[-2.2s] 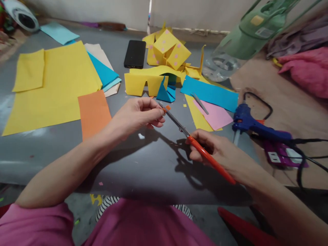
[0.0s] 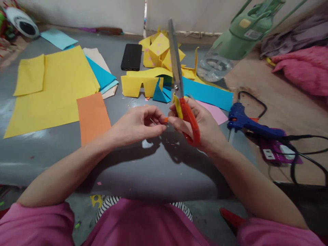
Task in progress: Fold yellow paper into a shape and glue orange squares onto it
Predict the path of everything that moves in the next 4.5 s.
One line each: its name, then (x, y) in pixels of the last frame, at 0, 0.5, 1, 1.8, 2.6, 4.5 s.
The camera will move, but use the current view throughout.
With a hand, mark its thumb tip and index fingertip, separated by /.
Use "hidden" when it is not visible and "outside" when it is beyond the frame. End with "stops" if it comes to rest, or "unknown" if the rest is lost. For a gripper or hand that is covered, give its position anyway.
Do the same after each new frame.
red and yellow handled scissors: (179, 98) (191, 93) (179, 99) (179, 106) hidden hidden
small orange paper square: (166, 120) (165, 117) (166, 121) (150, 92) (148, 88) (160, 130)
left hand: (169, 127)/(164, 125) (169, 118)/(161, 121) (167, 119)/(163, 122) (152, 89)/(146, 95) (144, 85)/(142, 93) (153, 113)/(149, 118)
right hand: (161, 121)/(172, 111) (165, 111)/(177, 108) (162, 122)/(172, 112) (168, 123)/(173, 117) unknown

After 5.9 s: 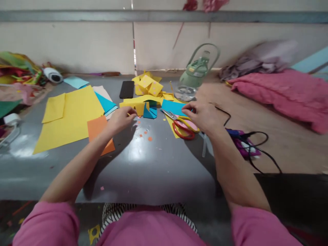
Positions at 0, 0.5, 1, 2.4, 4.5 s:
blue hot glue gun: (231, 133) (231, 133) (215, 118) (140, 110) hidden
folded yellow paper shape with notches: (134, 107) (134, 107) (134, 107) (137, 111) (141, 110)
left hand: (135, 113)/(134, 114) (124, 111)/(123, 110) (128, 109)/(126, 105) (132, 111)/(132, 108) (131, 112)/(131, 109)
right hand: (182, 112)/(178, 113) (212, 121)/(207, 119) (215, 120)/(220, 124) (146, 115)/(149, 117) unknown

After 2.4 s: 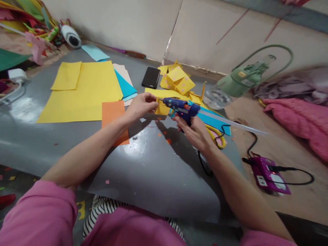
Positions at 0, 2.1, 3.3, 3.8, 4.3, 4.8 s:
blue hot glue gun: (183, 109) hidden (214, 138) stops
small orange paper square: (169, 141) (169, 141) (168, 141) (168, 142) (174, 131) (158, 102)

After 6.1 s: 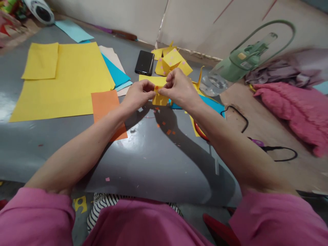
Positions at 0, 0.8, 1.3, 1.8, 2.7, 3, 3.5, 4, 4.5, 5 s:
blue hot glue gun: (217, 125) (217, 125) (217, 125) (217, 125) (217, 125) (220, 131) (238, 121) (190, 108) (187, 108) (187, 109)
folded yellow paper shape with notches: (161, 98) (160, 99) (160, 99) (164, 97) (167, 99) (171, 102) (172, 100) (170, 94) (173, 94) (174, 95)
small orange paper square: (157, 89) (155, 89) (155, 89) (155, 88) (152, 91) (159, 96) (159, 95) (159, 86) (162, 88) (163, 87)
left hand: (153, 94)/(154, 91) (154, 92)/(157, 91) (155, 93)/(157, 91) (153, 93)/(153, 89) (151, 98)/(150, 93) (152, 99)/(152, 98) (158, 104)/(153, 105) (156, 97)/(157, 95) (158, 98)/(159, 97) (159, 99)/(159, 98)
right hand: (160, 91)/(167, 82) (162, 95)/(154, 89) (162, 96)/(155, 90) (170, 90)/(163, 82) (182, 150)/(177, 147) (219, 143)/(216, 123) (223, 132)/(221, 123) (179, 112)/(172, 120) stops

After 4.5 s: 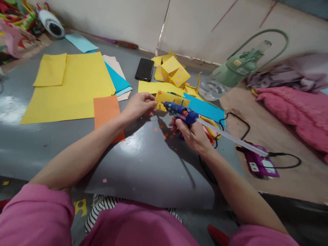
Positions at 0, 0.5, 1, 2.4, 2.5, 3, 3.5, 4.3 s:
blue hot glue gun: (181, 113) (182, 113) (181, 113) (181, 114) (181, 113) (197, 111) (210, 129) (210, 125)
right hand: (174, 118)/(170, 124) (174, 118)/(171, 124) (173, 119)/(173, 125) (173, 118)/(174, 127) (173, 119)/(174, 127) (186, 117)/(185, 119) (211, 137)/(209, 129) (172, 134)/(174, 137)

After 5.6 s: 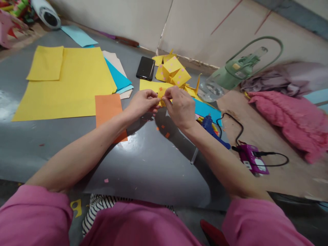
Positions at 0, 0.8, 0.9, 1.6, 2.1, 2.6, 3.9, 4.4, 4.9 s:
blue hot glue gun: (209, 124) (209, 124) (209, 124) (209, 124) (209, 124) (208, 131) (185, 118) stops
folded yellow paper shape with notches: (163, 94) (168, 94) (168, 93) (173, 95) (173, 95) (172, 98) (175, 96) stops
right hand: (164, 96)/(163, 97) (172, 102)/(161, 98) (172, 102)/(161, 98) (170, 105)/(164, 93) (178, 103)/(180, 110) (207, 140)/(207, 124) (176, 124)/(172, 128) (174, 123)/(173, 128) (174, 123)/(176, 130)

